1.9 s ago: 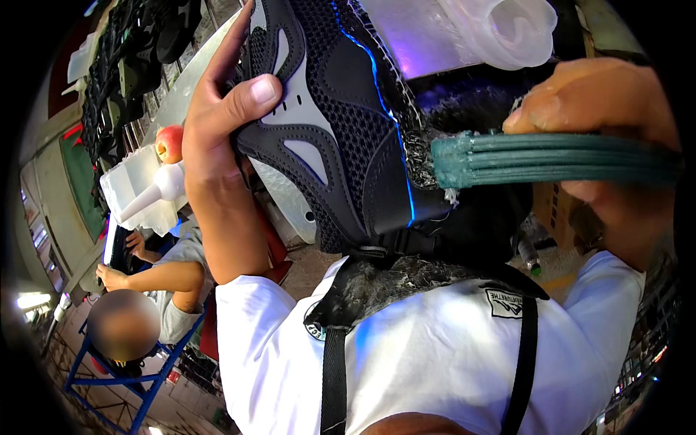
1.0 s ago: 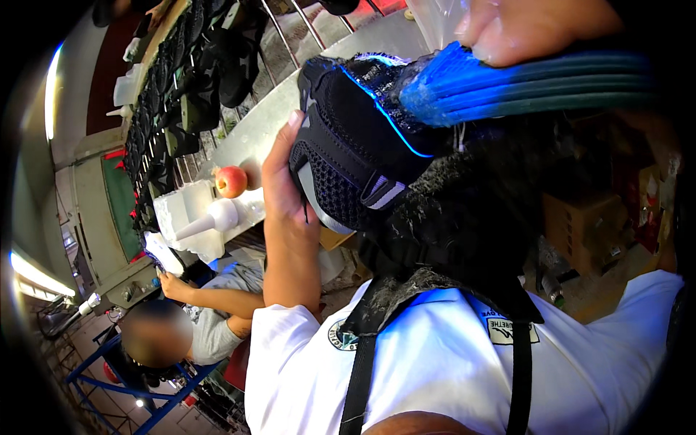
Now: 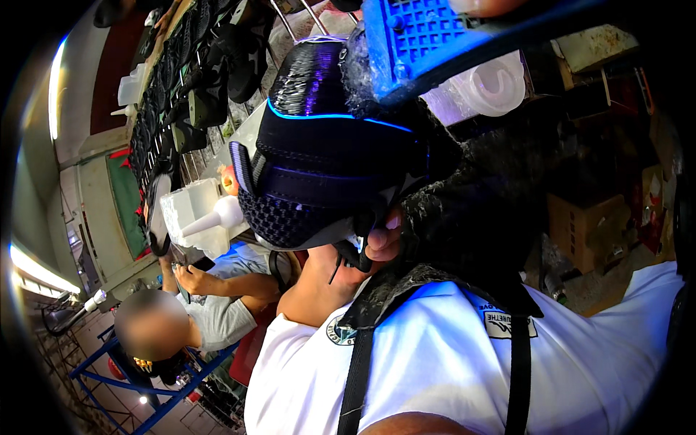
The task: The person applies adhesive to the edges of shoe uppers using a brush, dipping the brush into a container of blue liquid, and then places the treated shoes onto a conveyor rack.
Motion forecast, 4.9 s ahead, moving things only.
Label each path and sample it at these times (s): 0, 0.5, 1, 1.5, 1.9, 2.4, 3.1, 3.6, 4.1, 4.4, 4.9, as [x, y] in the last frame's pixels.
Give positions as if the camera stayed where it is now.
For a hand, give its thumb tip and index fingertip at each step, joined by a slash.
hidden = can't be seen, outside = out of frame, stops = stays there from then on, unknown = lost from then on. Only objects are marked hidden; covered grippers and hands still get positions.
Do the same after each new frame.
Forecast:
teal glue brush: [462, 38] [471, 56] [480, 72] [450, 45] [476, 94] [527, 113] [401, 70] [428, 106] [438, 111] [442, 106] [521, 17]
black and grey shoe upper: [332, 147] [354, 155] [353, 162] [348, 140] [349, 150] [346, 142] [350, 165] [348, 168] [349, 170] [349, 170] [321, 207]
left hand: [334, 178]/[384, 178] [356, 180]/[399, 199] [346, 185]/[405, 188] [274, 140]/[263, 78] [268, 131]/[266, 78] [265, 126]/[286, 86] [364, 199]/[392, 212] [357, 200]/[377, 231] [360, 196]/[378, 232] [389, 221]/[377, 232] [330, 202]/[350, 214]
right hand: [488, 58]/[442, 34] [512, 75]/[471, 45] [506, 71]/[473, 38] [511, 44]/[471, 37] [515, 110]/[478, 60] [607, 132]/[537, 85] [508, 53]/[409, 21] [487, 118]/[440, 77] [496, 124]/[454, 84] [495, 118]/[454, 79] [558, 16]/outside

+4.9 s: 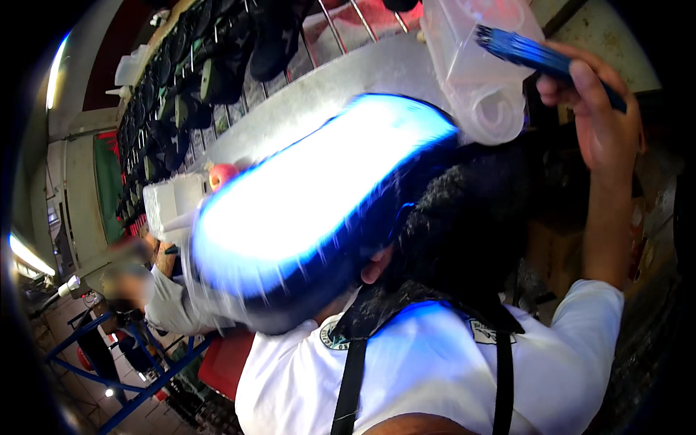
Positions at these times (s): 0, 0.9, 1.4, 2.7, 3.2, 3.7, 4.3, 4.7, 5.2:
teal glue brush: [544, 61] [579, 148] [577, 150] [587, 150] [555, 121] [555, 121] [533, 116] [536, 121] [517, 116]
black and grey shoe upper: [321, 212] [341, 10] [349, 0] [368, 14] stops
black and grey shoe upper: hidden hidden hidden [189, 84] [260, 81] [308, 87] [290, 85] [304, 107] [275, 125]
left hand: [338, 208]/[361, 222] outside [346, 8]/outside [198, 47]/[150, 34] [258, 70]/[197, 41] [346, 108]/[227, 25] [329, 141]/[293, 80] [364, 172]/[284, 65] [329, 153]/[294, 110]
right hand: [578, 66]/[551, 44] [615, 187]/[593, 142] [610, 185]/[596, 147] [612, 167]/[598, 143] [586, 121]/[562, 100] [586, 125]/[562, 104] [531, 116]/[534, 102] [532, 119]/[534, 110] [513, 124]/[511, 106]

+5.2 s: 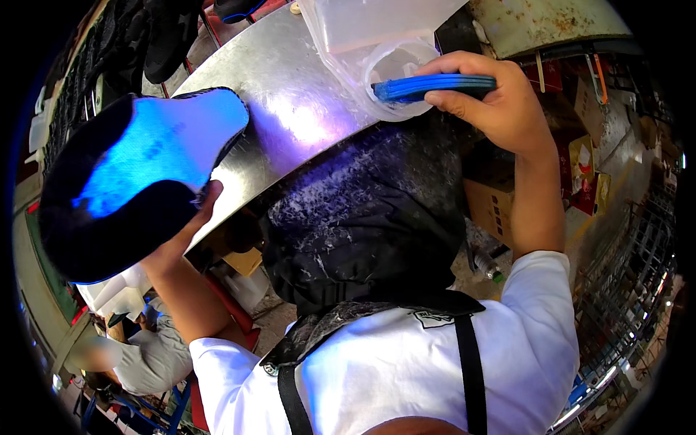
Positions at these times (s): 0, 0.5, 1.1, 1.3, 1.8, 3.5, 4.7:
teal glue brush: [433, 87] [428, 162] [315, 251] [318, 197] [312, 197] [336, 226] [364, 229]
black and grey shoe upper: [141, 179] [214, 226] [231, 223] [228, 223] [229, 223] [237, 222] [244, 236]
left hand: [209, 189]/[156, 155] [216, 287]/[144, 229] [273, 279]/[211, 286] [272, 275]/[213, 292] [267, 270]/[216, 298] [273, 251]/[239, 290] [241, 224]/[211, 233]
right hand: [428, 99]/[422, 76] [446, 144]/[424, 141] [342, 260]/[311, 230] [338, 210]/[312, 182] [318, 210]/[305, 184] [344, 240]/[325, 212] [390, 240]/[354, 227]

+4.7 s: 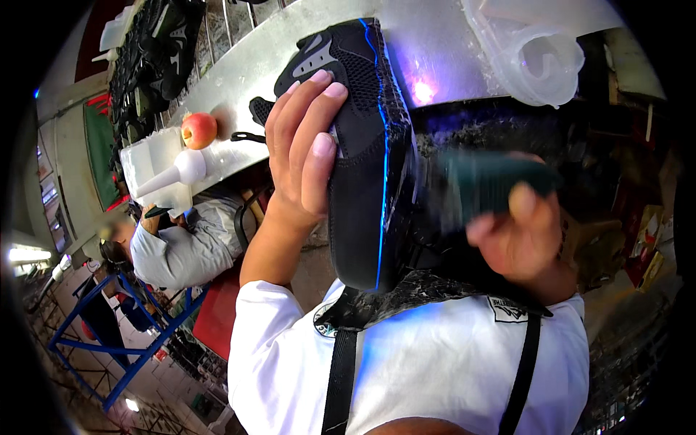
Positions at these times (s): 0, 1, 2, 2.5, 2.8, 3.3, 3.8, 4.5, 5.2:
teal glue brush: [489, 183] [521, 221] [644, 253] hidden outside hidden [485, 11] [434, 45] [428, 32]
black and grey shoe upper: [357, 147] [364, 145] [419, 73] [388, 11] [327, 1] [320, 11] [320, 3] [300, 35] [293, 35]
left hand: [352, 137]/[328, 126] [355, 128]/[337, 99] [396, 101]/outside [370, 98]/outside [342, 109]/outside [315, 116]/outside [321, 94]/outside [316, 59]/outside [309, 45]/outside
right hand: [510, 203]/[479, 177] [536, 252]/[533, 191] [652, 279]/[672, 235] unknown

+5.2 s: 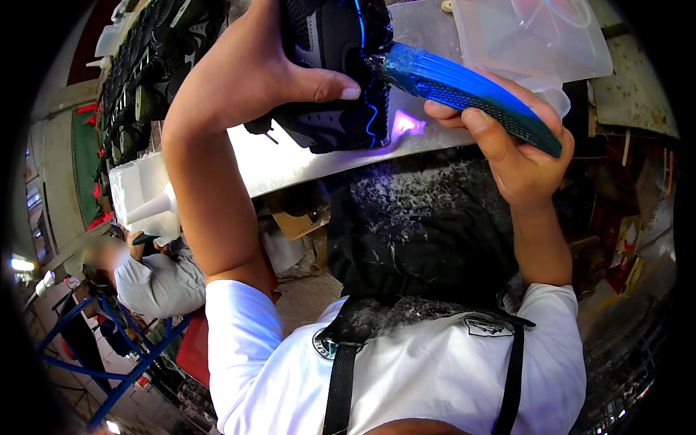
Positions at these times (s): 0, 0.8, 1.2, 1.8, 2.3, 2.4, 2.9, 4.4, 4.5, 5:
teal glue brush: [465, 92] [548, 75] [561, 137] [551, 168] [514, 196] [528, 228] [519, 197] [506, 226] [509, 227] [537, 232]
black and grey shoe upper: [335, 71] [303, 60] [248, 125] [356, 137] [381, 153] [380, 154] [383, 155] [368, 160] stops
left hand: [354, 86]/outside [335, 131]/[295, 32] [312, 176]/[238, 122] [317, 162]/[293, 59] [342, 175]/[341, 70] [343, 178]/[340, 69] [352, 186]/[337, 66] [328, 159]/[326, 65] [326, 154]/[326, 67] [318, 130]/[327, 72]
right hand: [473, 113]/[468, 75] [573, 98]/[546, 63] [559, 140]/[561, 122] [570, 151]/[558, 151] [529, 226]/[525, 175] [552, 230]/[549, 181] [523, 219]/[533, 165] [511, 256]/[518, 206] [517, 252]/[520, 207] [547, 259]/[539, 208]

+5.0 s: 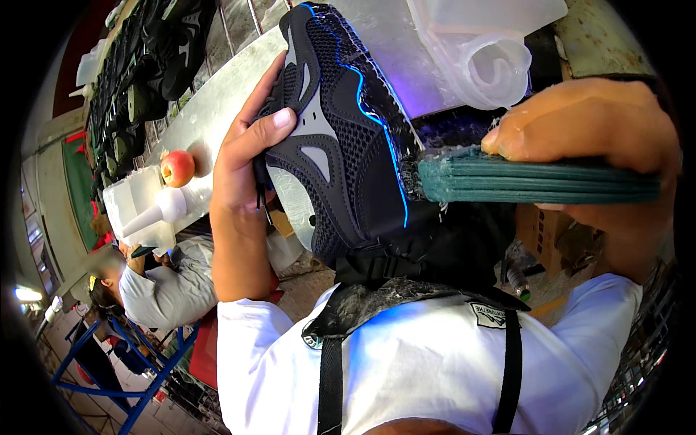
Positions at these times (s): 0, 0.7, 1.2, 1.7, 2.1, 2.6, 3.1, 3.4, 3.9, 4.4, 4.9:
teal glue brush: [527, 179] [595, 110] [580, 47] [563, 46] [562, 64] [522, 59] [441, 48] [431, 79] [547, 35] [584, 107] [562, 127]
black and grey shoe upper: [339, 136] [337, 117] [298, 133] [310, 157] [335, 172] [327, 200] [290, 205] [250, 232] [204, 239] [196, 129] outside
left hand: [287, 114]/[293, 60] [250, 104]/[289, 72] [285, 165]/[331, 161] [329, 184]/[379, 220] [336, 186]/[391, 239] [335, 170]/[408, 196] [202, 179]/[294, 95] [157, 228]/[234, 85] [121, 259]/[153, 88] [166, 97]/[149, 59] outside
right hand: [545, 209]/[525, 153] [590, 109]/[548, 58] [570, 75]/[515, 29] [575, 84]/[539, 48] [576, 82]/[547, 50] [550, 72]/[519, 42] [468, 100]/[451, 61] [450, 143]/[443, 93] [620, 101]/[564, 42] [607, 136]/[588, 107] [559, 138]/[570, 126]

